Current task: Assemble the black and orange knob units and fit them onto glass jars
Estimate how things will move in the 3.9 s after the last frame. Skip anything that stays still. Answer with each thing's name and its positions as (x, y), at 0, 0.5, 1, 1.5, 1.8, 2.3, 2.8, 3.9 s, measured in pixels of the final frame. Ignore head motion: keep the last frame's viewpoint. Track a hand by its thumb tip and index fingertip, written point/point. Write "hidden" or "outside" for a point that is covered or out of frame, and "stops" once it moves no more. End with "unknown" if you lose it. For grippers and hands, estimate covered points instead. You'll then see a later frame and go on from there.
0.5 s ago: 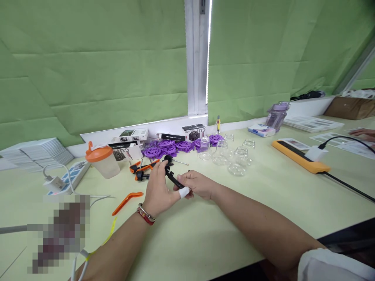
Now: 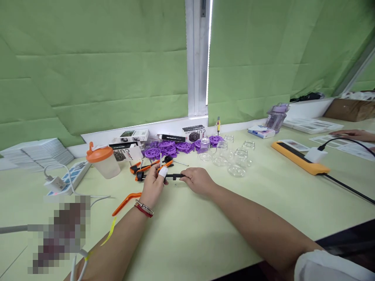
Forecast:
assembled black and orange knob unit: (168, 175) (168, 174) (179, 157) (179, 160) stops
round black knob with metal shaft: (168, 159) (168, 159) (168, 159) (168, 159) (168, 159) (168, 159) hidden (160, 175)
bent orange lever: (126, 201) (126, 201) (126, 201) (126, 201) (126, 201) (126, 201) (126, 201) (203, 179)
left hand: (165, 167)/(163, 164) (165, 168)/(162, 163) (153, 169)/(148, 162) (153, 172)/(149, 161) (153, 172)/(149, 161) (148, 169)/(143, 162) (142, 161)/(140, 163) (169, 171)/(166, 171)
right hand: (181, 177)/(182, 180) (180, 177)/(181, 179) (189, 159)/(190, 163) (190, 162)/(190, 164) (183, 163)/(184, 163) (180, 166)/(179, 169) (163, 171)/(164, 172) (190, 161)/(199, 162)

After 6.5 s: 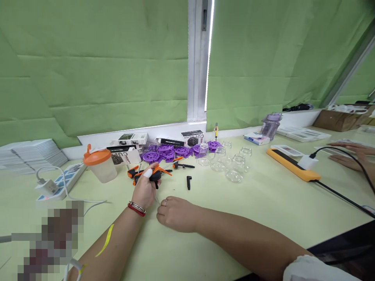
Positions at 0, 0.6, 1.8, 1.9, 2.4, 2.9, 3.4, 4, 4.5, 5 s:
round black knob with metal shaft: (155, 177) (165, 181) (164, 177) (161, 177) (163, 178) (161, 176) (158, 173) (156, 172) (159, 172) (163, 167)
bent orange lever: (159, 169) (167, 175) (168, 170) (164, 170) (165, 170) (165, 169) (162, 167) (160, 165) (162, 165) (165, 163)
short black plastic tube: (189, 183) (189, 183) (189, 183) (189, 183) (189, 183) (190, 175) (176, 188) (172, 186) (176, 188) (177, 181)
thin metal rod: (158, 201) (167, 193) (163, 187) (160, 185) (164, 187) (162, 185) (160, 183) (158, 181) (160, 181) hidden
left hand: (152, 169)/(157, 163) (162, 172)/(169, 170) (161, 174)/(165, 167) (159, 175)/(161, 166) (159, 175)/(162, 169) (157, 174)/(160, 169) (153, 172)/(157, 168) (150, 171)/(154, 166) (154, 169)/(158, 162) (166, 175)/(160, 159)
right hand: (164, 216)/(165, 219) (173, 190)/(168, 190) (181, 177)/(174, 175) (180, 182)/(175, 182) (178, 188)/(179, 192) (190, 179)/(193, 180) (175, 192)/(178, 192) (173, 189)/(174, 191) (173, 185)/(173, 190) (174, 179)/(173, 186)

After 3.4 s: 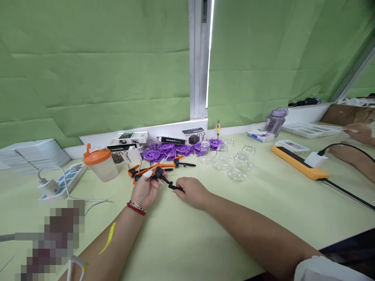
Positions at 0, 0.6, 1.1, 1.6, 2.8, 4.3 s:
round black knob with metal shaft: (158, 173) (156, 171) (159, 171) (163, 166) stops
left hand: (153, 171)/(157, 167) (150, 170)/(154, 165) (154, 169)/(157, 161) (166, 174)/(160, 158) (169, 179)/(161, 159) (169, 177)/(162, 160)
right hand: (176, 191)/(178, 191) (174, 188)/(175, 191) (173, 184)/(173, 190) (174, 178)/(173, 185) (175, 181)/(175, 189) (175, 180)/(174, 182)

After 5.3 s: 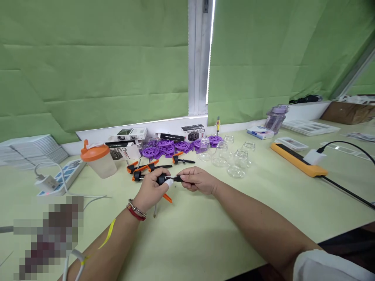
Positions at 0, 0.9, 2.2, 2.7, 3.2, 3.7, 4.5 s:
round black knob with metal shaft: (162, 180) (165, 181) (169, 171) (169, 175) stops
short black plastic tube: (180, 179) (180, 186) (179, 183) (181, 191) (182, 192) (181, 192) (176, 190)
thin metal rod: (155, 211) (154, 219) (146, 194) (148, 196) (145, 193) (146, 193) (143, 187)
left hand: (171, 181)/(172, 177) (173, 181)/(171, 180) (182, 194)/(169, 164) (186, 197)/(169, 167) (187, 198)/(171, 163) (187, 197)/(174, 163) (182, 197)/(173, 163)
right hand: (181, 177)/(177, 180) (177, 181)/(179, 188) (172, 175)/(176, 183) (169, 180)/(173, 185) (168, 180)/(173, 183) (167, 179)/(172, 183) (170, 177)/(172, 184)

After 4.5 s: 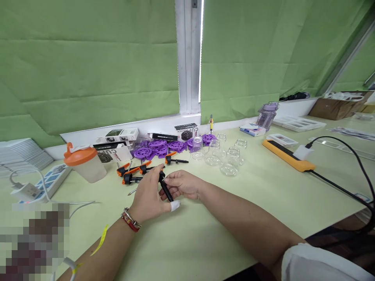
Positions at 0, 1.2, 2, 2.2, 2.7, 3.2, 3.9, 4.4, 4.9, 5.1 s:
round black knob with metal shaft: (161, 177) (157, 193) (159, 196) (163, 198) stops
bent orange lever: hidden (144, 203) (145, 205) (148, 207) stops
short black plastic tube: (168, 193) (153, 186) (156, 186) (160, 189) (163, 190) (162, 191) (163, 191) (161, 190) stops
thin metal rod: (132, 192) (138, 213) (138, 215) (141, 217) (143, 216) (142, 217) (143, 217) (141, 219) stops
left hand: (174, 199)/(164, 165) (157, 178)/(165, 177) (160, 176)/(169, 183) (163, 179)/(170, 190) (166, 181)/(170, 194) (166, 182)/(170, 195) (165, 182)/(170, 195) (165, 179)/(170, 193) stops
right hand: (161, 179)/(163, 187) (168, 190)/(164, 188) (163, 187)/(162, 184) (164, 189)/(164, 185) (166, 198)/(166, 190) (165, 200)/(168, 190) (165, 203)/(168, 190) (165, 201)/(170, 188) stops

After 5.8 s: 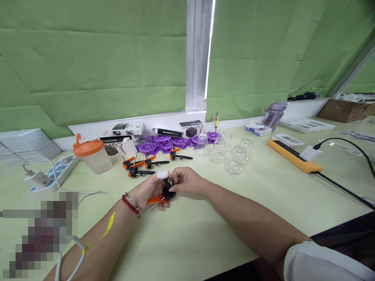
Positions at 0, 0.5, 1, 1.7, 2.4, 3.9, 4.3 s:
round black knob with metal shaft: (169, 192) (169, 193) (169, 192) (168, 177) stops
short black plastic tube: (166, 182) (166, 183) (166, 183) (172, 185) (171, 183) (172, 183) (174, 184)
left hand: (170, 172)/(175, 188) (170, 173)/(174, 189) (169, 172)/(175, 190) (181, 191)/(174, 165) (180, 186)/(172, 165) (181, 188)/(173, 166) (181, 190)/(173, 165)
right hand: (170, 192)/(177, 183) (170, 193)/(170, 184) (169, 192)/(170, 183) (173, 183)/(174, 175) (173, 181)/(175, 178) (173, 181)/(174, 177) (173, 180)/(174, 174)

